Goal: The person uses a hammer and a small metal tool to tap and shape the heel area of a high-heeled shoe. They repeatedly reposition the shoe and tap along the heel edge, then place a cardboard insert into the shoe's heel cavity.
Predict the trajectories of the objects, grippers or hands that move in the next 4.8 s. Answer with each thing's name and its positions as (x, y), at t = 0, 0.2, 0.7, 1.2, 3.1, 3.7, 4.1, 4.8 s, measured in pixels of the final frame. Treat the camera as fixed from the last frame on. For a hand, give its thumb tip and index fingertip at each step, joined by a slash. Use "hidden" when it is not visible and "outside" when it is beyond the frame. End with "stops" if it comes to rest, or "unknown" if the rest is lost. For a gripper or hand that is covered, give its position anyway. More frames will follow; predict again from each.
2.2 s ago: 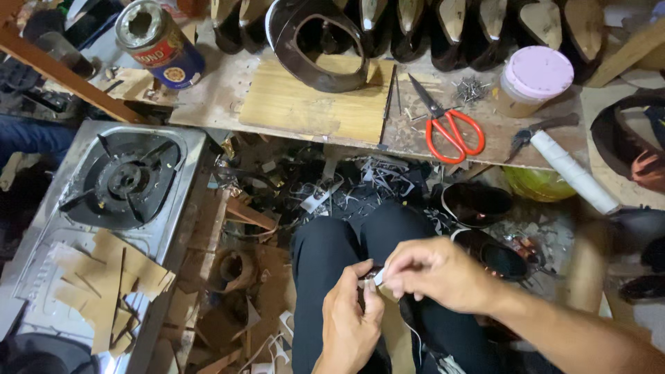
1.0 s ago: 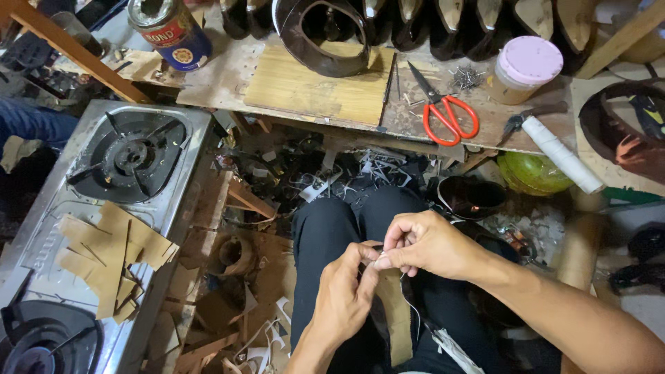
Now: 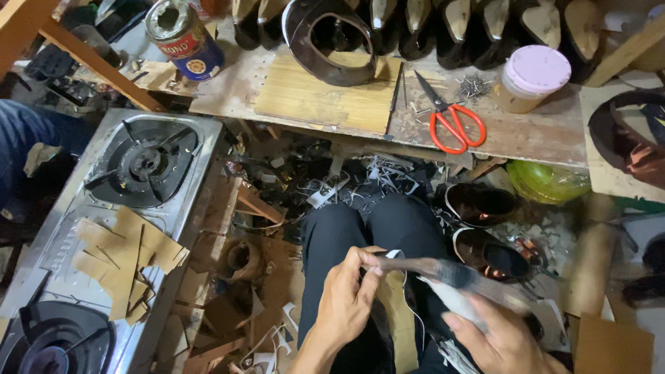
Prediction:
dark brown shoe on a last: (395, 315) (394, 315) (393, 314) (390, 305) outside (326, 291) (403, 290) (409, 307)
hammer with white wrapped handle: (457, 299) (485, 324) (470, 323) (521, 183) hidden (553, 162) stops
metal pincers with white wrapped handles: (453, 355) (453, 355) (453, 355) (453, 355) (421, 268) (432, 282) (470, 276) (456, 286)
left hand: (379, 269)/(374, 264) (378, 269)/(376, 265) (375, 264)/(372, 260) (391, 296)/(379, 261) outside (315, 278)/(300, 253) (410, 267)/(402, 243) (408, 271)/(409, 242)
right hand: (457, 314)/(462, 287) (456, 326)/(458, 303) (450, 331)/(448, 309) (516, 200)/(531, 167) (431, 262)/(427, 238) (452, 286)/(442, 279) (449, 282)/(426, 249) (452, 301)/(431, 260)

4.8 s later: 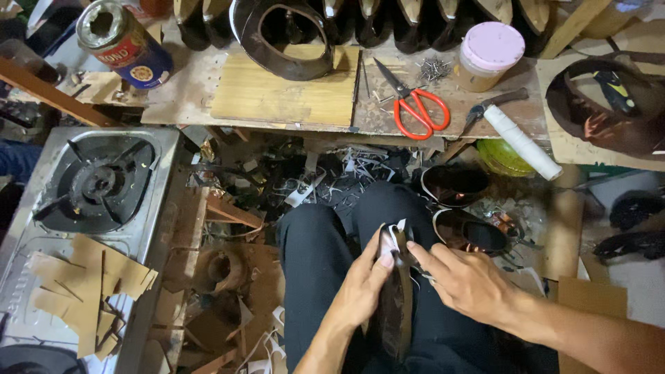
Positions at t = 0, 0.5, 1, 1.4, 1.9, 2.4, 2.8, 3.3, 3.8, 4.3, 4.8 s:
dark brown shoe on a last: (393, 291) (407, 297) (406, 299) (400, 295) (411, 302) (411, 300) (407, 302) (417, 304) (428, 284) (428, 286) (424, 296)
metal pincers with white wrapped handles: (421, 266) (432, 256) (440, 265) (428, 255) (435, 254) (434, 265) (437, 272) (447, 278) (463, 293) (461, 306) (453, 313)
left hand: (389, 256)/(388, 227) (410, 261)/(392, 226) (407, 252)/(395, 227) (400, 249)/(396, 224) (409, 253)/(396, 228) (403, 249)/(395, 228) (405, 254)/(407, 231) (416, 264)/(410, 236) (430, 280)/(417, 247) (430, 293)/(418, 250) (420, 300)/(417, 257)
right hand: (435, 279)/(410, 242) (465, 275)/(431, 238) (443, 282)/(429, 265) (448, 275)/(421, 232) (459, 278)/(431, 239) (439, 277)/(423, 240) (440, 288)/(433, 246) (455, 293)/(449, 263) (456, 307)/(451, 285) (456, 319)/(446, 286) (454, 324)/(451, 297)

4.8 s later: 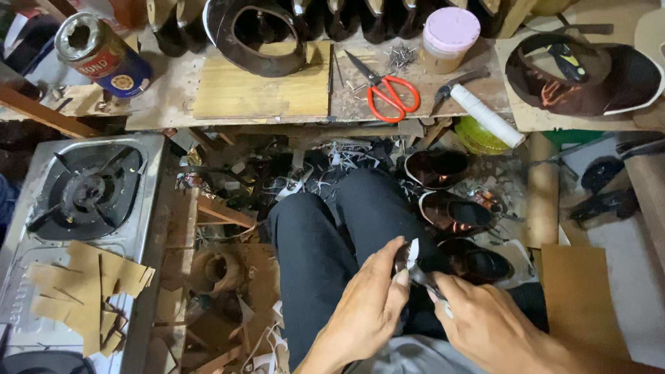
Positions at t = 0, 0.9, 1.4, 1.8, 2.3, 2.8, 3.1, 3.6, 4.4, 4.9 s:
dark brown shoe on a last: (405, 278) (382, 237) (384, 247) (390, 251) (371, 277) (376, 279) (383, 280) (379, 281) (381, 276) (384, 283)
metal pincers with white wrapped handles: (433, 291) (400, 238) (410, 255) (406, 260) (390, 275) (389, 276) (411, 273) (395, 269) (413, 72) (407, 92)
left hand: (402, 283)/(397, 242) (374, 225)/(363, 189) (383, 246)/(371, 212) (382, 243)/(373, 210) (356, 261)/(357, 224) (352, 258)/(355, 233) (365, 261)/(366, 225) (360, 239)/(361, 212) (358, 235)/(363, 231) (368, 239)/(370, 235)
right hand: (438, 303)/(434, 278) (405, 252)/(398, 225) (410, 270)/(407, 256) (411, 270)/(408, 249) (396, 285)/(390, 259) (393, 286)/(398, 274) (406, 284)/(418, 290) (391, 278)/(396, 275) (409, 89)/(427, 86) (491, 129)/(501, 105)

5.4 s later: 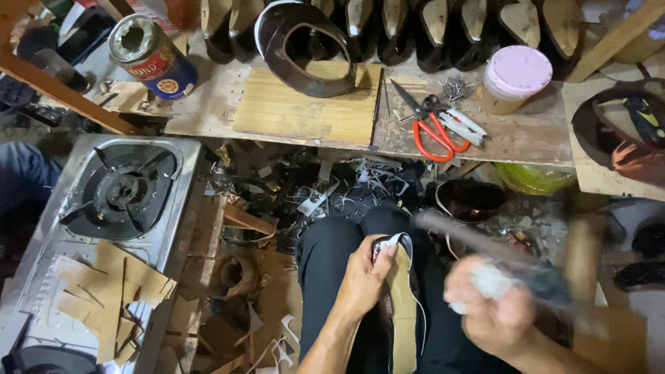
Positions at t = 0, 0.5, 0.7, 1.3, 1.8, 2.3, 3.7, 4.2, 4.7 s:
dark brown shoe on a last: (401, 304) (402, 303) (397, 300) (394, 298) (390, 294) (391, 297) (275, 308) outside (115, 373)
hammer with white wrapped handle: (499, 280) (428, 266) (420, 265) (441, 263) (430, 284) (404, 253) (554, 129) stops
metal pincers with white wrapped handles: (457, 122) (457, 122) (457, 122) (457, 122) (457, 122) (457, 122) (452, 96) hidden hidden
left hand: (393, 246)/(393, 242) (395, 252)/(393, 235) (355, 225)/(393, 226) (348, 222)/(389, 226) (334, 225)/(382, 222) (337, 225)/(380, 221) (276, 303)/(251, 276) outside outside/(79, 342)
right hand: (455, 277)/(454, 268) (421, 278)/(422, 257) (415, 275)/(414, 254) (423, 273)/(425, 263) (413, 286)/(411, 276) (413, 270)/(413, 259) (458, 117)/(463, 99) unknown

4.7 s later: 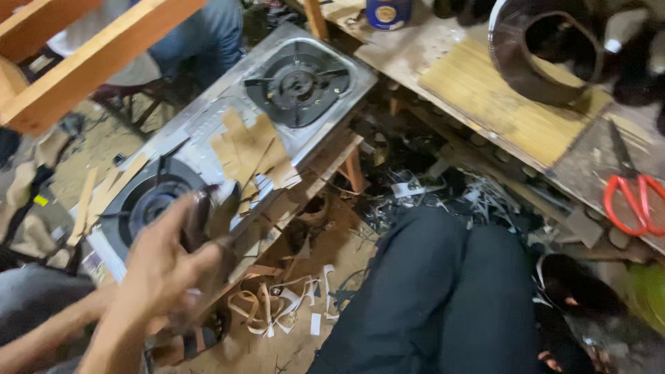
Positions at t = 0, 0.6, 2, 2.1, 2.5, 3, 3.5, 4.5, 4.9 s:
dark brown shoe on a last: (211, 244) (463, 358) (466, 286) (458, 286) (460, 300) (492, 302) (480, 307) (479, 304) (489, 307)
metal pincers with white wrapped handles: hidden outside (525, 308) (508, 309) (521, 342) (547, 333) (547, 359) (502, 332) (550, 344)
left hand: (216, 250)/(201, 203) (474, 368)/(474, 308) (449, 273)/(458, 234) (444, 268)/(458, 236) (465, 288)/(471, 263) (489, 309)/(502, 263) (476, 299)/(483, 266) (471, 289)/(478, 260) (482, 293)/(491, 266)
right hand: (625, 223)/(642, 196) outside (509, 318)/(514, 303) (498, 322)/(499, 300) (492, 345)/(488, 325) (536, 346)/(527, 291) (504, 359)/(491, 320) (476, 335)/(486, 290) (529, 360)/(513, 327)

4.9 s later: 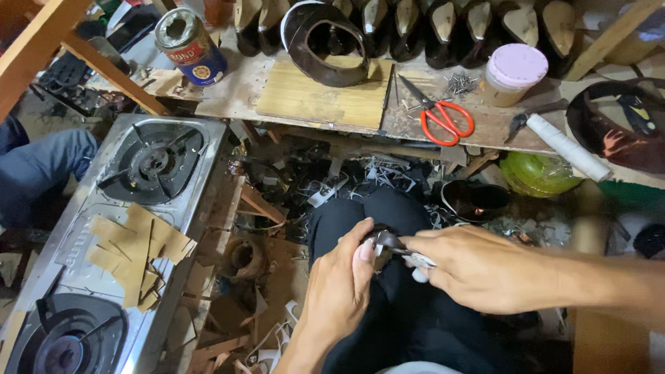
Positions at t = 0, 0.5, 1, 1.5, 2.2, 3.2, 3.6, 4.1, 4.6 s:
dark brown shoe on a last: (380, 255) (378, 253) (372, 253) (373, 259) (373, 258) (365, 259) (370, 264) (367, 265) (366, 267)
metal pincers with white wrapped handles: (410, 256) (405, 257) (400, 271) (404, 272) (397, 276) (377, 285) (386, 295) (389, 308) (391, 322)
left hand: (367, 247)/(368, 223) (361, 244)/(367, 222) (357, 250)/(356, 224) (360, 260)/(357, 229) (358, 261)/(357, 236) (343, 261)/(342, 247) (357, 276)/(350, 261) (363, 290)/(354, 273) (362, 301)/(355, 278)
right hand: (428, 276)/(409, 258) (431, 270)/(403, 232) (399, 286)/(379, 252) (420, 287)/(384, 242) (417, 297)/(384, 254) (380, 297)/(369, 257) (400, 316)/(386, 267) (404, 332)/(392, 282) (397, 339)/(387, 293)

